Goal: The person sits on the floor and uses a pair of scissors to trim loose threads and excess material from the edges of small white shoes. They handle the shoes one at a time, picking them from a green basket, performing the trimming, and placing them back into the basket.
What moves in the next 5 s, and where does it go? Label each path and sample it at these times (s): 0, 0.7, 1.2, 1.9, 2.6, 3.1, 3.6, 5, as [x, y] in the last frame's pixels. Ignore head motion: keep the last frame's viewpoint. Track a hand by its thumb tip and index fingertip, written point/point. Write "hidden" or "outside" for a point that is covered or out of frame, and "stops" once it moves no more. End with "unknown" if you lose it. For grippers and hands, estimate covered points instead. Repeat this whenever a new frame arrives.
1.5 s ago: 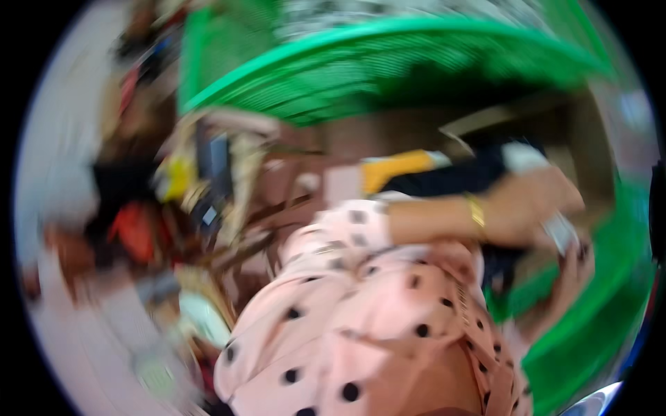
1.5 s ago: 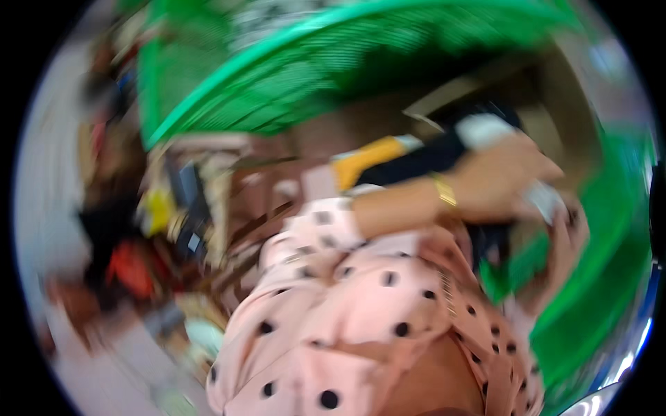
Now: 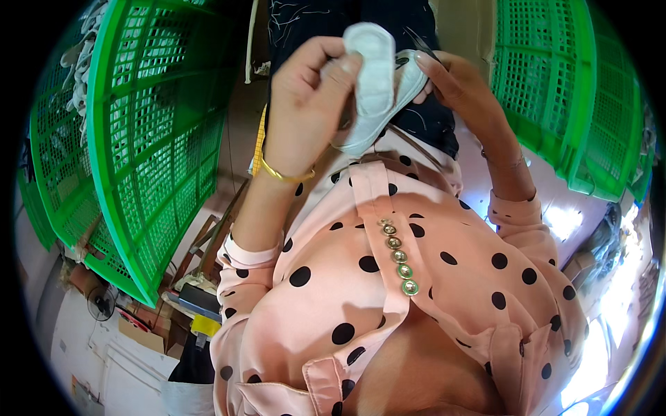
small white shoe with strap and red car print: [383, 99] [362, 88] [363, 76] [390, 23] [370, 22] [375, 20] [384, 47] [388, 65]
metal thread snips: [427, 52] [436, 90] [446, 116] [480, 82] [453, 68] [452, 60] [469, 74] [450, 62]
left hand: [359, 65]/[368, 61] [379, 104]/[373, 93] [400, 116]/[392, 95] [389, 73]/[375, 58] [388, 95]/[406, 63] [390, 99]/[408, 72] [354, 85]/[370, 65] [373, 85]/[380, 74]
right hand: [415, 59]/[417, 80] [413, 100]/[412, 67] [420, 120]/[423, 75] [445, 75]/[437, 58] [415, 63]/[408, 66] [419, 54]/[416, 49] [416, 77]/[424, 61] [414, 80]/[419, 70]

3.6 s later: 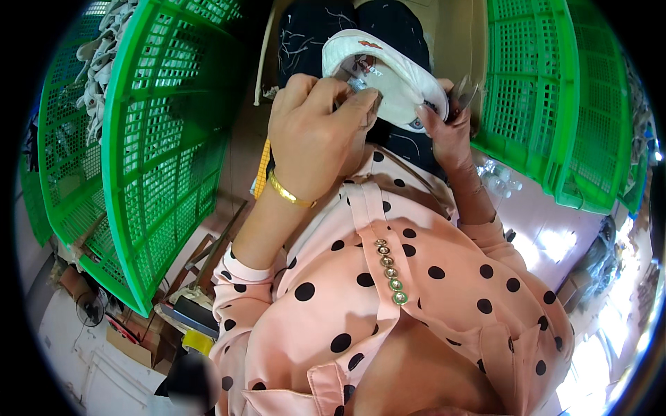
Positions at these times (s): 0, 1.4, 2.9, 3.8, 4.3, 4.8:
small white shoe with strap and red car print: [385, 78] [391, 93] [358, 101] [351, 100] stops
metal thread snips: [460, 102] [444, 91] [398, 139] [376, 115] [375, 114] [382, 118]
left hand: [358, 111]/[373, 94] [373, 113]/[380, 103] [373, 124]/[372, 123] [367, 128]/[365, 127] [368, 126]/[367, 127] [344, 132]/[320, 112]
right hand: [413, 106]/[420, 91] [410, 109]/[416, 100] [397, 147]/[420, 134] [392, 127]/[399, 121] [392, 127]/[398, 124] [381, 130]/[409, 118]

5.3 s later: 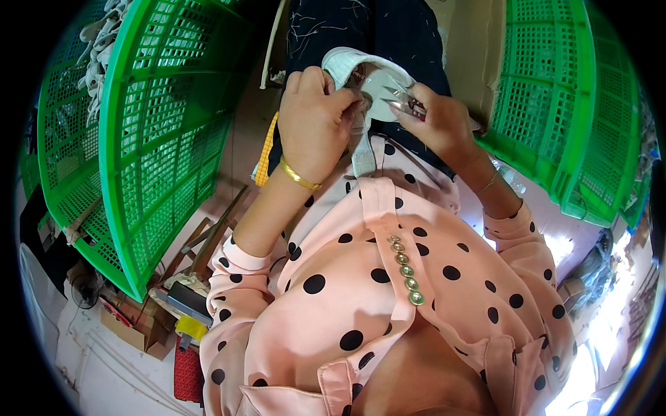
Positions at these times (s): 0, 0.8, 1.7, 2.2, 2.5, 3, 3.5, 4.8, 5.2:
small white shoe with strap and red car print: [369, 85] [380, 88] [420, 53] hidden hidden hidden hidden hidden hidden
metal thread snips: [406, 104] [453, 100] [504, 99] [570, 81] [521, 59] [481, 47] outside hidden hidden
small white shoe with strap and red car print: hidden hidden hidden hidden hidden hidden hidden [92, 80] [118, 97]
small white shoe with dark cartoon print: hidden hidden hidden hidden hidden hidden hidden [128, 10] [139, 25]
left hand: [356, 108]/[357, 101] [358, 81]/[362, 68] [230, 55]/[197, 55] [119, 52]/[120, 41] [160, 16]/[143, 15] [98, 41]/[88, 52] unknown
right hand: [396, 110]/[414, 105] [422, 96]/[420, 108] [488, 98]/[484, 80] [591, 71]/[566, 41] [508, 54]/[489, 52] [462, 37]/[448, 41] outside unknown

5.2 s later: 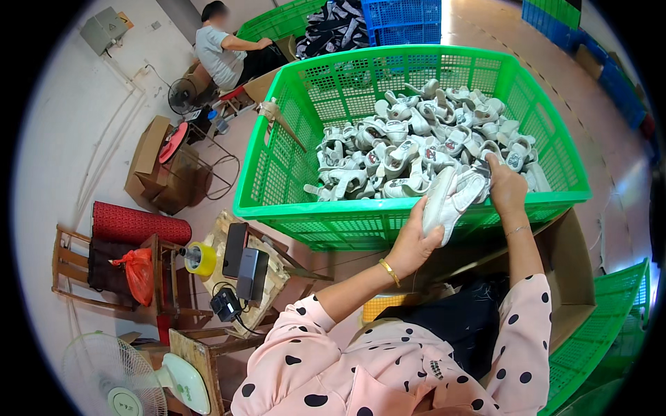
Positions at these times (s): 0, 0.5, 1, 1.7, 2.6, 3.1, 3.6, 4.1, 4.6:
metal thread snips: hidden hidden hidden hidden hidden [505, 371] [490, 382] [477, 373] [470, 365]
small white shoe with strap and red car print: [440, 206] [490, 203] [475, 223] [469, 224] [465, 292] [489, 353] [480, 362] [466, 360] [469, 363]
small white shoe with dark cartoon print: [471, 187] [490, 173] [497, 171] [499, 170] [514, 182] hidden hidden hidden hidden
left hand: [442, 227]/[427, 198] [397, 240]/[409, 226] [491, 206]/[485, 185] [499, 196]/[482, 191] [478, 243]/[473, 258] [508, 342]/[509, 335] [474, 374]/[493, 368] [475, 347]/[472, 346] [478, 345]/[476, 344]
right hand: [498, 169]/[490, 157] [514, 169]/[512, 160] [514, 173]/[515, 167] [515, 171]/[516, 162] [493, 297]/[490, 292] [493, 364]/[490, 371] [481, 374]/[468, 393] [474, 375]/[470, 376] [466, 367]/[471, 377]

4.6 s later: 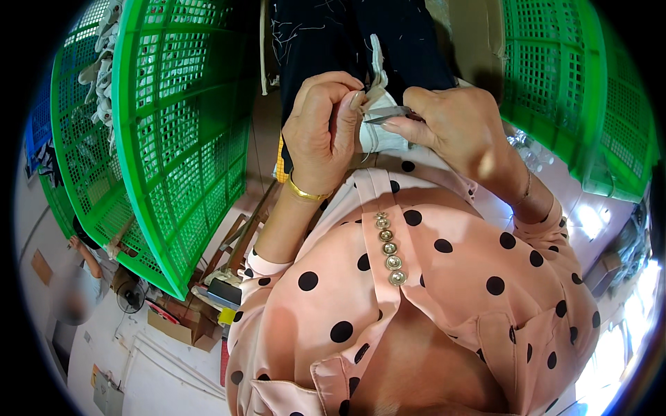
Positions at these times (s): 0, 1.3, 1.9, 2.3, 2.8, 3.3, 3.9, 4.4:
metal thread snips: [395, 114] [469, 92] [434, 81] [433, 81] [432, 79] [427, 80] [426, 77] [439, 75]
small white shoe with strap and red car print: [381, 123] [411, 121] [413, 119] [409, 120] [408, 120] [403, 120] [405, 119] [415, 114]
left hand: [352, 93]/[349, 96] [400, 148]/[415, 90] [376, 84]/[385, 99] [378, 96]/[371, 69] [386, 108]/[384, 105] [373, 118]/[372, 110] [386, 100]/[370, 71] [398, 74]/[391, 104]
right hand: [388, 128]/[426, 117] [434, 97]/[447, 77] [416, 91]/[430, 88] [414, 91]/[436, 88] [415, 88]/[435, 88] [409, 91]/[434, 92] [409, 88]/[432, 87] [425, 84]/[445, 82]

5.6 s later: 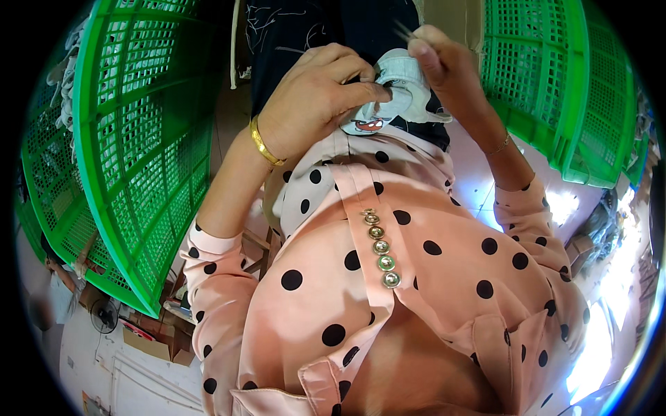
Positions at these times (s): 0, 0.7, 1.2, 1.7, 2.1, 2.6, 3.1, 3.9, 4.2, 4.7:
metal thread snips: [408, 36] [405, 105] [397, 116] [374, 108] [372, 93] [385, 106] [434, 130] [412, 89] [408, 88] [401, 87]
small white shoe with strap and red car print: [393, 96] [382, 142] [371, 128] [367, 128] [366, 129] [364, 133] [384, 98] [376, 131] [373, 134] [368, 140]
left hand: [348, 103]/[386, 97] [371, 129]/[371, 110] [343, 107]/[338, 107] [336, 104]/[334, 102] [319, 100]/[323, 100] [351, 144]/[339, 121] [375, 150]/[384, 138] [373, 92]/[370, 80] [367, 96]/[365, 91] [357, 105]/[355, 94]
right hand: [399, 49]/[416, 50] [387, 121]/[390, 115] [386, 129]/[416, 117] [368, 120]/[408, 113] [369, 106]/[397, 102] [369, 120]/[375, 108] [404, 150]/[413, 132] [392, 100]/[397, 96] [385, 101]/[391, 104] [382, 106]/[384, 108]

